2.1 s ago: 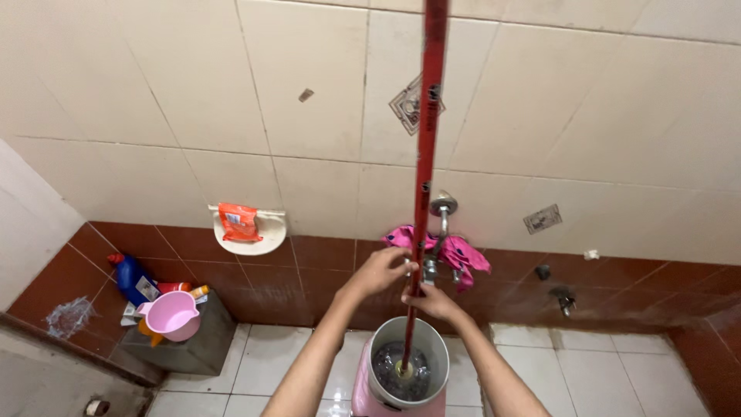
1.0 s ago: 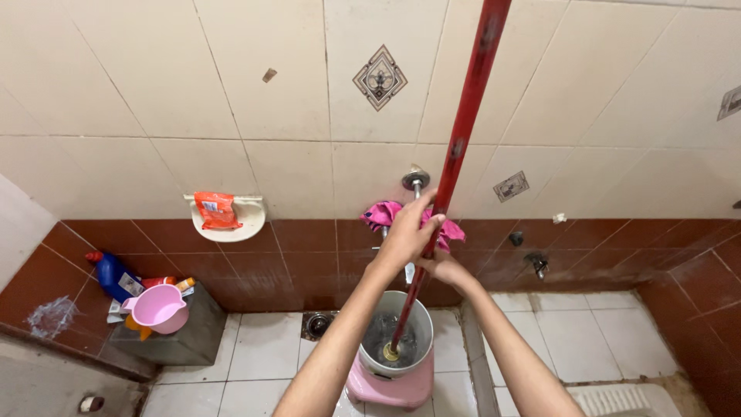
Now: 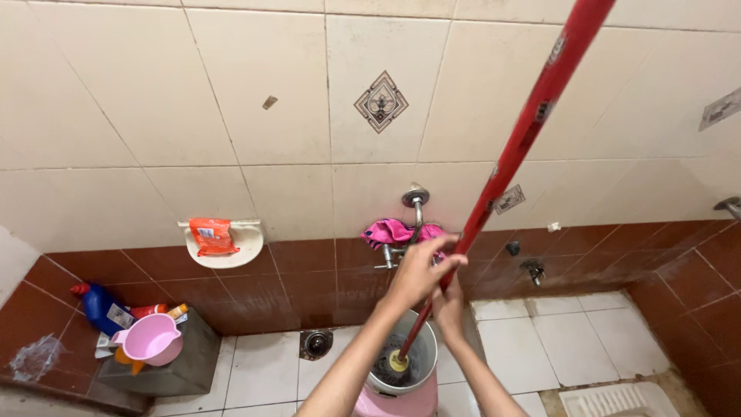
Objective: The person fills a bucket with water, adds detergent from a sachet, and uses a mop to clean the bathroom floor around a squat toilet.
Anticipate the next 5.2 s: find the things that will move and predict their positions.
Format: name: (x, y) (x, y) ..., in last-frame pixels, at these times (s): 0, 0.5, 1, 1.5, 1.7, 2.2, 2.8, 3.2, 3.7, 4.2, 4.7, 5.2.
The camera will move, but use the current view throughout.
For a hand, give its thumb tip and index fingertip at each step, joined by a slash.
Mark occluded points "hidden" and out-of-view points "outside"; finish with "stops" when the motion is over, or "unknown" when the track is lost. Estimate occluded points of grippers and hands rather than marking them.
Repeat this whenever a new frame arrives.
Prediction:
red-handled mop: (467, 241) (451, 234) (424, 264) (428, 268) (432, 270) (442, 236) (451, 162) (445, 158) (437, 165) (428, 173) (424, 181) (439, 189)
left hand: (462, 259)/(458, 238) (457, 250)/(451, 218) (420, 301)/(422, 284) (420, 313)/(417, 296) (419, 315)/(417, 297) (528, 110)/(492, 39) outside outside outside outside (490, 6)/outside outside
right hand: (434, 280)/(441, 263) (430, 264)/(429, 258) (404, 314)/(403, 307) (397, 327)/(398, 316) (396, 326)/(398, 318) (509, 113)/(541, 72) outside (499, 14)/(511, 4) (482, 24)/outside (461, 30)/(482, 1) (455, 36)/(472, 13) (476, 27)/(496, 10)

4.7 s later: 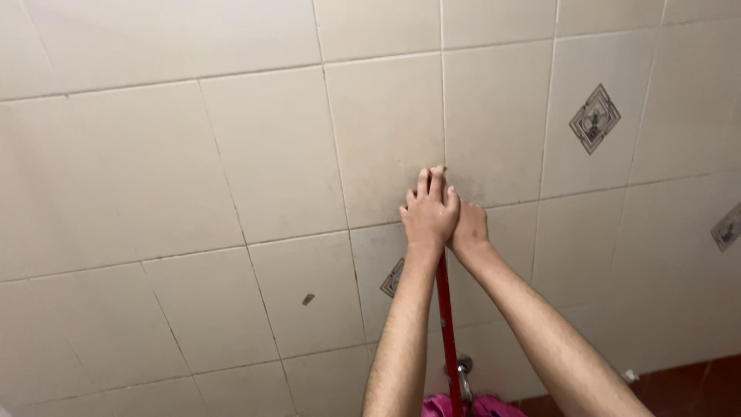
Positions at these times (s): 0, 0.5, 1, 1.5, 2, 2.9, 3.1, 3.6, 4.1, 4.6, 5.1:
red-handled mop: (447, 330) (461, 338) (488, 347) (514, 328) (518, 329) (489, 343) (499, 339) (485, 328) (482, 344) (498, 347) (447, 349)
chrome tap handle: outside outside outside outside outside outside hidden hidden hidden hidden (517, 400)
left hand: (451, 192)/(440, 166) (467, 184)/(456, 155) (513, 221)/(492, 164) (518, 290)/(503, 243) (533, 337)/(510, 297) (514, 416)/(508, 398) (521, 407)/(513, 386) (500, 290)/(475, 272) (504, 381)/(498, 360) (517, 380)/(511, 364) (468, 378)/(462, 368)
right hand: (434, 211)/(442, 194) (446, 207)/(456, 193) (476, 238)/(487, 225) (505, 306)/(510, 285) (511, 352)/(506, 351) outside/(500, 416) outside/(499, 414) (473, 302)/(458, 306) outside outside/(489, 416) outside/(521, 402)

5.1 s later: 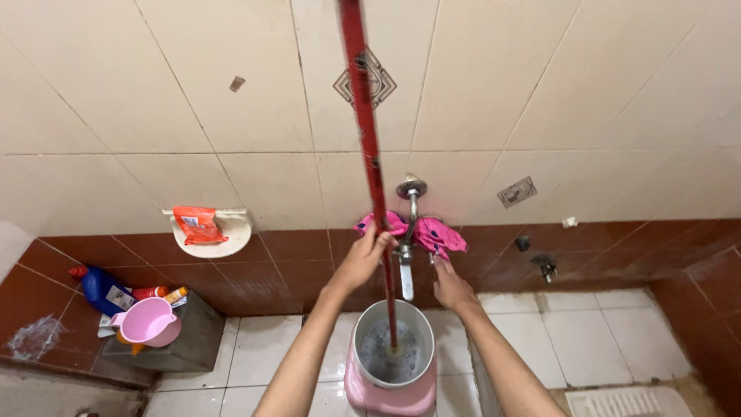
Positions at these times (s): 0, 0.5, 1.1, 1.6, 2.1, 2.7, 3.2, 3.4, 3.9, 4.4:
red-handled mop: (377, 203) (372, 211) (365, 210) (333, 235) (330, 233) (337, 222) (337, 226) (339, 232) stops
chrome tap handle: (437, 257) (435, 253) (438, 251) (443, 226) stops
left hand: (386, 232)/(388, 223) (389, 245)/(379, 239) (389, 254)/(377, 245) (377, 269)/(368, 260) (381, 260)/(373, 251) (387, 256)/(381, 251) (385, 262)/(382, 257) stops
right hand: (439, 285)/(437, 259) (439, 266)/(437, 252) (445, 279)/(446, 263) (432, 287)/(423, 293) (413, 280)/(406, 285) (414, 281)/(407, 286) (413, 277)/(407, 291) (409, 276)/(408, 284) stops

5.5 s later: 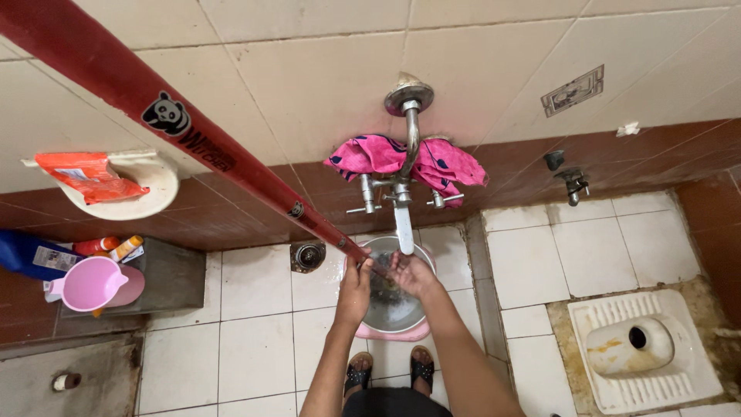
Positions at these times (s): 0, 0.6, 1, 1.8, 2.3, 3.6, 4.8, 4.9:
red-handled mop: (307, 218) (324, 217) (339, 213) (370, 214) (315, 207) (403, 212) (467, 246) (439, 232)
chrome tap handle: (441, 200) (441, 200) (434, 209) (424, 234) (418, 260) hidden hidden hidden
left hand: (369, 260)/(367, 250) (372, 261)/(371, 251) (374, 262)/(370, 249) (384, 279)/(381, 269) (362, 292)/(357, 278) (377, 327)/(378, 309) (448, 318)/(427, 287) (432, 291)/(422, 274)
right hand: (400, 253)/(398, 253) (418, 219)/(405, 228) (439, 215)/(444, 205) (434, 258)/(427, 224) (315, 320)/(307, 273) (347, 308)/(362, 328) (418, 220)/(437, 263) (386, 236)/(409, 266)

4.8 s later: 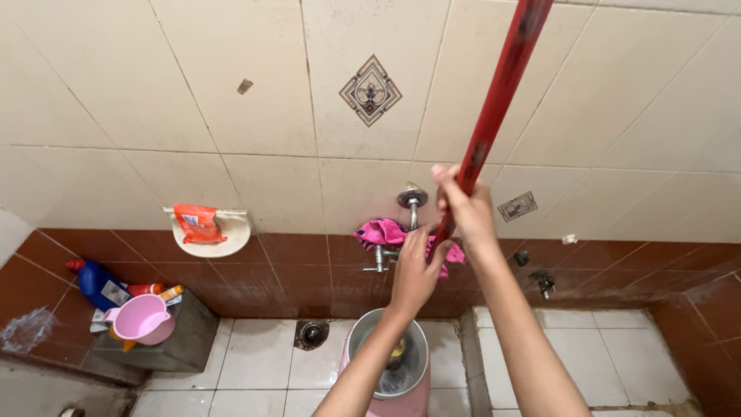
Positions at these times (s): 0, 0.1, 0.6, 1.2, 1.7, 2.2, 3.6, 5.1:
red-handled mop: (459, 197) (444, 211) (414, 227) (430, 237) (442, 204) (420, 224) (422, 249) (322, 287)
left hand: (450, 245)/(438, 234) (440, 253)/(433, 246) (404, 299)/(397, 285) (397, 328)/(399, 312) (426, 251)/(420, 237) (416, 259)/(414, 240) (416, 294)/(415, 292) (393, 298)/(394, 300)
right hand: (437, 176)/(445, 199) (415, 208)/(427, 225) (389, 230)/(400, 244) (386, 292)/(400, 308) (412, 184)/(423, 205) (393, 214)/(402, 230) (398, 273)/(396, 263) (438, 325)/(436, 319)

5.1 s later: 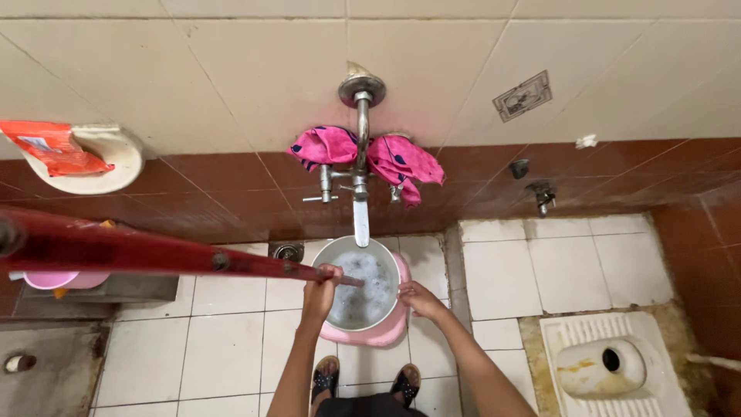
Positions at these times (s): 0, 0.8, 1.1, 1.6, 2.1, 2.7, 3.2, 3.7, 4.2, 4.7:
red-handled mop: (237, 263) (252, 295) (249, 306) (285, 342) (324, 325) (433, 261) (453, 259) (495, 234) (487, 222) (525, 216)
white plastic bucket: (357, 284) (355, 286) (355, 290) (366, 301) (394, 337) (469, 337) (524, 329) (512, 323) (524, 295) (527, 299)
left hand: (336, 274)/(338, 275) (323, 282)/(325, 282) (321, 288)/(322, 286) (344, 316)/(347, 315) (399, 337)/(400, 333) (492, 327)/(492, 319) (512, 300)/(510, 293) (522, 288)/(523, 275) (519, 276)/(522, 266) (533, 253)/(529, 240)
right hand: (398, 297)/(398, 288) (386, 297)/(395, 277) (391, 295)/(397, 289) (395, 325)/(398, 320) (438, 365)/(442, 364) (499, 363)/(499, 370) (520, 354)/(509, 355) (487, 332)/(484, 324) (479, 288)/(476, 278) (499, 287)/(494, 292)

